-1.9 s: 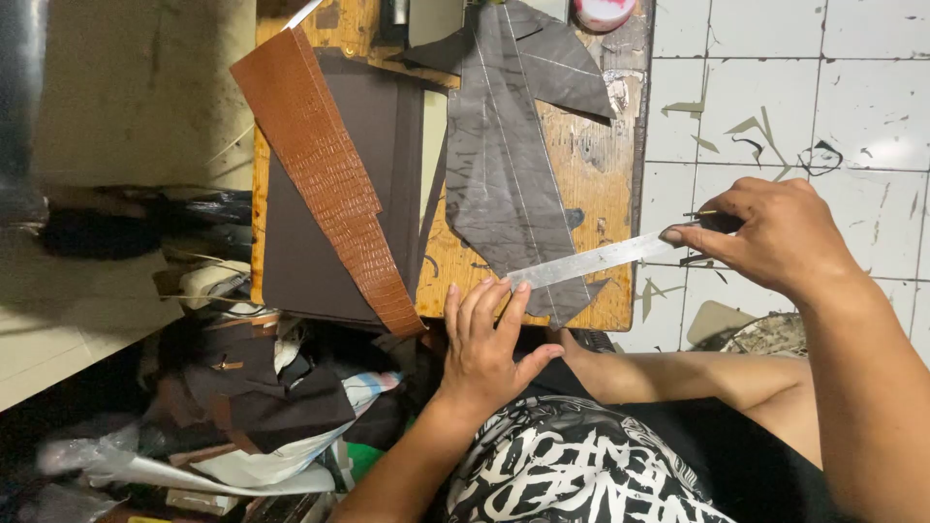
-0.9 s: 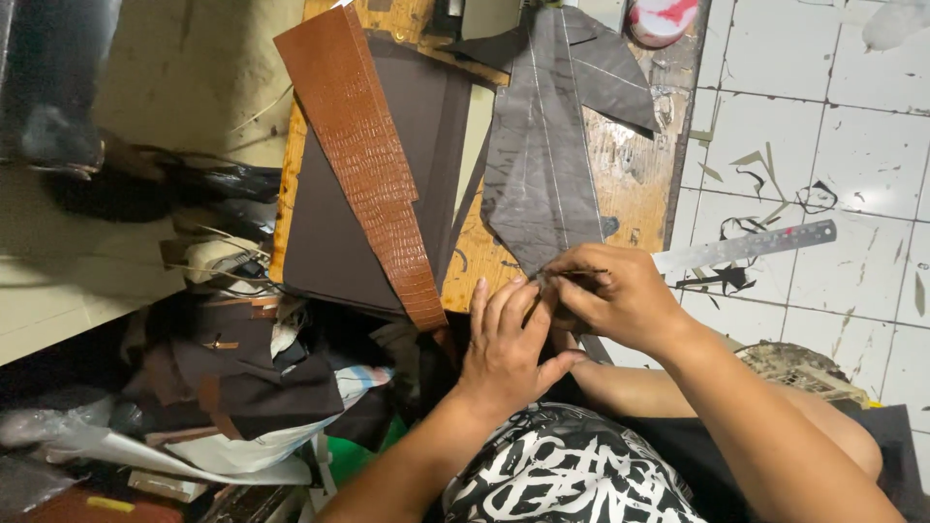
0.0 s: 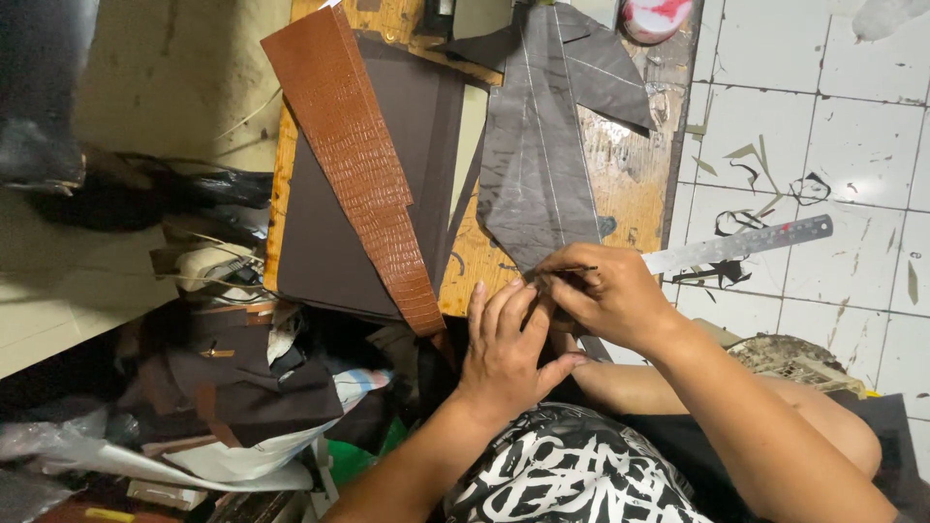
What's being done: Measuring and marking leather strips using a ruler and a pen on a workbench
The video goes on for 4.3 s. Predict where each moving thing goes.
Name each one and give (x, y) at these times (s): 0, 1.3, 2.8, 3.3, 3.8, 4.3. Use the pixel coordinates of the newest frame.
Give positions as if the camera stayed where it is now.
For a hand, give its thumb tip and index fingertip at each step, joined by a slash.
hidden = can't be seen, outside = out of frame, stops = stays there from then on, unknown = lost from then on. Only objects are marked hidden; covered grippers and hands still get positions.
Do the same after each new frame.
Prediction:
steel ruler: (679, 257) (783, 217) (551, 245) stops
thin marking pen: (567, 270) (768, 318) (584, 352) (583, 356) (616, 390) (619, 382)
gray leather piece with marked lines: (536, 157) (546, 174) (575, 171) stops
left hand: (588, 355)/(550, 299) (604, 336)/(602, 313) (539, 229)/(514, 177) stops
right hand: (550, 279)/(544, 270) (795, 323)/(800, 295) (572, 323)/(582, 291) (569, 354)/(592, 302) (609, 380)/(616, 342) (612, 375)/(624, 340)

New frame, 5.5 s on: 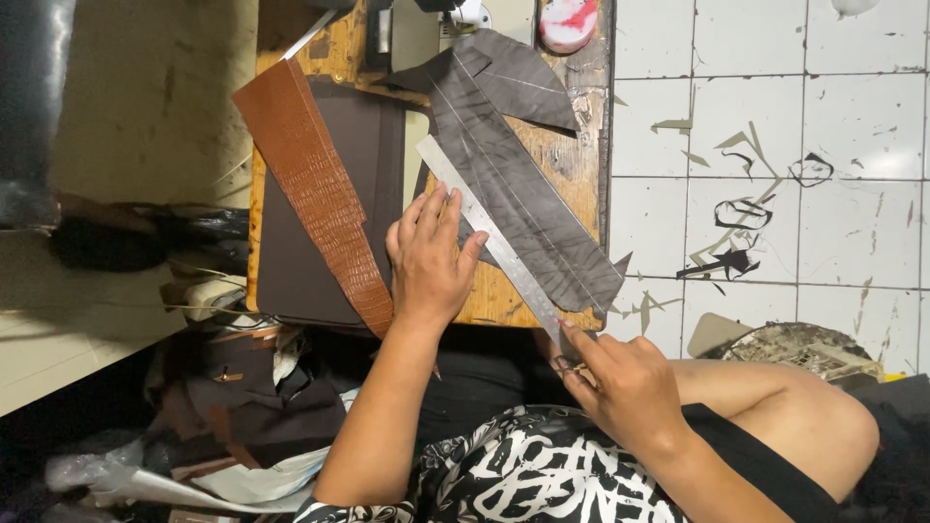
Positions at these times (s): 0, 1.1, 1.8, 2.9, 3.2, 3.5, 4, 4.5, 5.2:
steel ruler: (497, 245) (497, 245) (498, 246) (498, 250) (497, 248) (497, 247) (502, 253) (509, 263) (557, 236)
thin marking pen: (573, 369) (573, 371) (573, 370) (469, 137) (470, 137) (516, 207) (573, 271) (578, 283) (655, 335)
left hand: (482, 235)/(459, 195) (483, 235)/(458, 194) (482, 235)/(459, 195) (504, 269)/(455, 192) (503, 268)/(458, 201) (497, 265)/(457, 191) (506, 268)/(458, 193) (507, 268)/(458, 194) (479, 214)/(433, 165)
right hand: (568, 365)/(569, 328) (566, 367)/(567, 330) (567, 368)/(567, 328) (454, 144)/(449, 136) (451, 142)/(450, 137) (499, 213)/(501, 206) (545, 275)/(543, 266) (563, 286)/(563, 290) (630, 335)/(625, 320)

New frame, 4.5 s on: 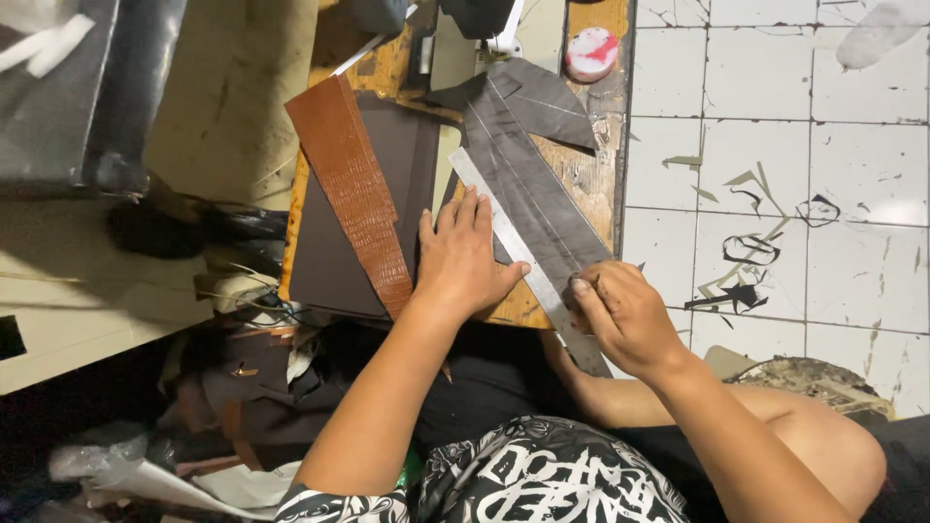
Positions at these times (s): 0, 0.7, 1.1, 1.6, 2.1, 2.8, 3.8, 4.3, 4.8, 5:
steel ruler: (526, 264) (571, 242) (706, 252) (727, 270) (675, 238) (733, 261) (650, 270) (652, 260) (669, 235) (678, 231)
thin marking pen: (590, 283) (661, 340) hidden hidden hidden hidden (711, 307) (718, 301) stops
gray leather piece with marked lines: (529, 192) (529, 192) (528, 190) (520, 130) stops
long tapered brown leather strip: (355, 195) (355, 195) (355, 195) (355, 195) (366, 211) (437, 282) (487, 324) (488, 323) (474, 316) (473, 313)
left hand: (524, 269)/(482, 199) (500, 218)/(460, 172) (504, 152)/(485, 144) (480, 137)/(423, 92) (381, 235)/(322, 199) (428, 306)/(423, 276) (477, 364)/(470, 336) (486, 357)/(456, 325) (452, 333)/(470, 305) (445, 337)/(481, 319)
right hand: (576, 285)/(576, 290) (638, 339)/(632, 326) (717, 377)/(719, 361) (732, 383)/(729, 362) (695, 358)/(698, 334) (730, 359)/(733, 343) (721, 288)/(738, 303) (728, 271)/(754, 291) (751, 273)/(760, 284) (756, 278)/(760, 284)

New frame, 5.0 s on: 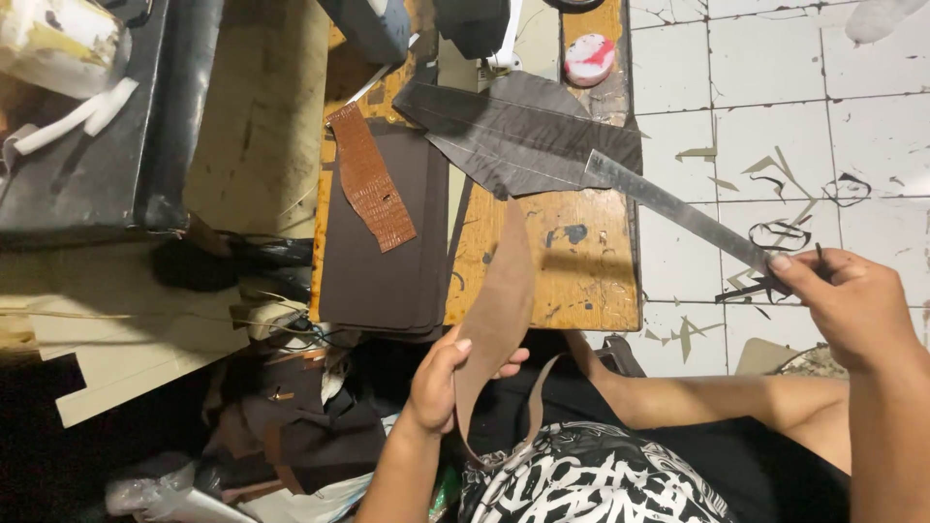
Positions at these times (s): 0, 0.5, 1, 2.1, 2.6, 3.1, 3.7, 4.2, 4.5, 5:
steel ruler: (692, 221) (592, 212) (701, 182) (655, 247) (637, 247) (626, 252) (628, 253) (622, 248) stops
thin marking pen: (747, 289) hidden hidden (742, 299) (730, 287) (717, 276) stops
long tapered brown leather strip: (494, 320) (575, 394) (548, 328) (509, 252) (502, 247) stops
left hand: (468, 343)/(502, 324) (549, 396)/(589, 382) (432, 338)/(446, 332) (568, 369)/(543, 316) (550, 338)/(525, 284) (526, 320)/(519, 279) (528, 325)/(518, 270) stops
right hand: (777, 260)/(782, 267) (644, 327)/(613, 269) (697, 304)/(698, 311) (732, 255)/(755, 265) (696, 229)/(737, 233) (683, 236)/(723, 240) stops

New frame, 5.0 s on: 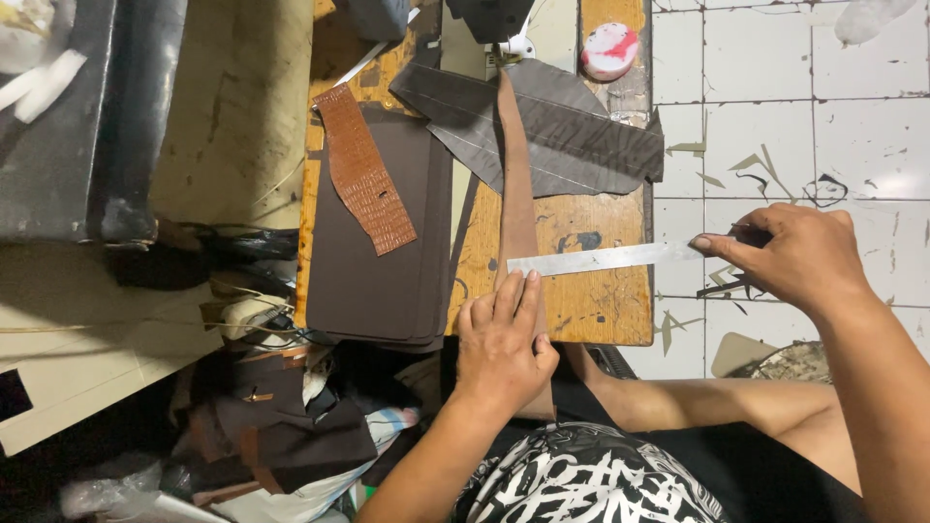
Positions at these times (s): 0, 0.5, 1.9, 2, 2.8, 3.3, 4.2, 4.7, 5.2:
thin marking pen: (727, 286) (760, 177) (531, 255) (528, 248) (521, 180) (516, 136) (552, 94) (576, 77) (585, 81)
long tapered brown leather strip: (519, 247) (518, 247) (516, 225) (517, 223) (518, 243) (522, 241) (521, 235) stops
left hand: (541, 341)/(533, 275) (542, 339)/(532, 273) (545, 345)/(526, 323) (545, 346)/(527, 320) (541, 343)/(532, 276) stops
right hand: (701, 241)/(745, 250) (756, 186)/(741, 187) (522, 263)/(511, 252) (524, 262)/(512, 250) (728, 240)/(747, 206) (549, 152)/(533, 140) (547, 99)/(556, 94) (567, 80)/(587, 85) (607, 31)/(620, 21)

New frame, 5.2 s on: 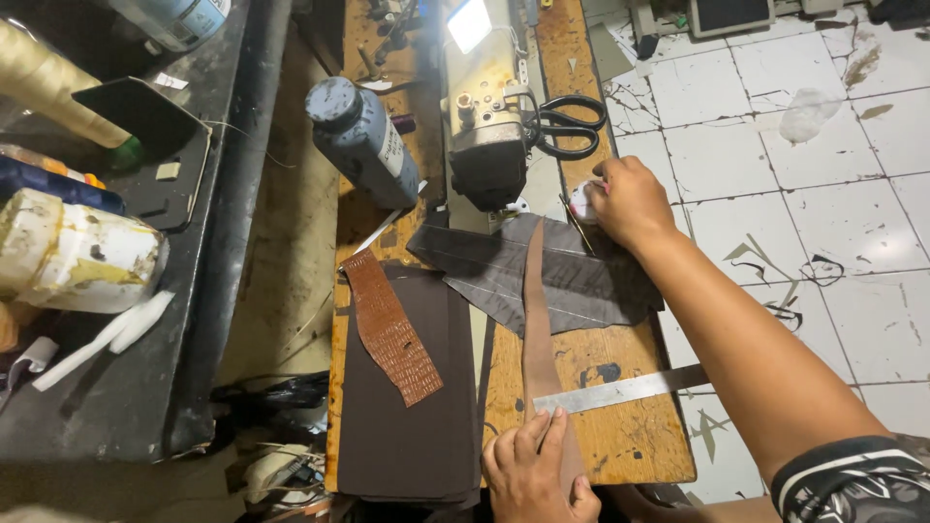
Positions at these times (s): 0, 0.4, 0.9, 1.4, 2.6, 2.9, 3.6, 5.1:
steel ruler: (671, 379) (673, 380) (679, 379) (667, 384) (682, 386) (671, 385) (688, 393) (685, 391)
thin marking pen: (577, 225) (577, 225) hidden hidden hidden (709, 360) (778, 449) (773, 432)
long tapered brown leather strip: (541, 375) (541, 376) (542, 374) (540, 374) (549, 390) (547, 394) (565, 427) (522, 364)
left hand: (587, 491)/(561, 411) (585, 492)/(560, 411) (590, 486)/(565, 409) (588, 471)/(560, 413) (583, 485)/(566, 416) (584, 487)/(564, 425) outside/(560, 496) (605, 502)/(581, 460)
right hand: (590, 187)/(599, 177) (582, 203)/(598, 184) (594, 239)/(590, 234) (541, 179)/(536, 184) (835, 269)/(825, 259) (701, 382)/(719, 359) (737, 386)/(765, 407) (723, 376)/(774, 373)

